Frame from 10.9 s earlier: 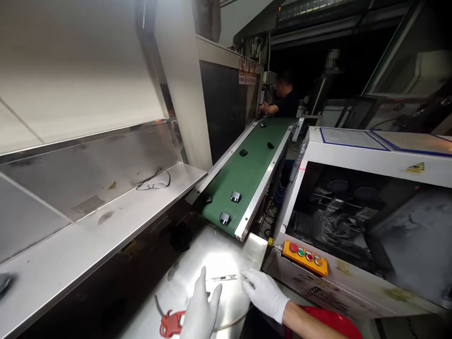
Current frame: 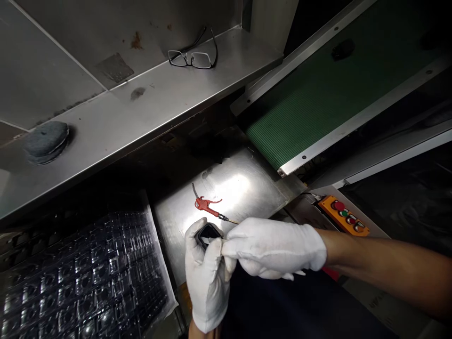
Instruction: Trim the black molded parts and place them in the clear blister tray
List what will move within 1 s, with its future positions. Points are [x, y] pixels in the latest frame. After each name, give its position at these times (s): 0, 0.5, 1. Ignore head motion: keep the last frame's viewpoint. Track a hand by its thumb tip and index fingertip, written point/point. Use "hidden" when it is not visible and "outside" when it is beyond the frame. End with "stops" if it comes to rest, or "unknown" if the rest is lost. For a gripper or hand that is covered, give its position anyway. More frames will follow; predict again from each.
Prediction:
black molded part: [209, 236] [186, 241] [181, 240]
left hand: [217, 237]/[202, 224] [188, 240]/[176, 232] [182, 241]/[171, 232]

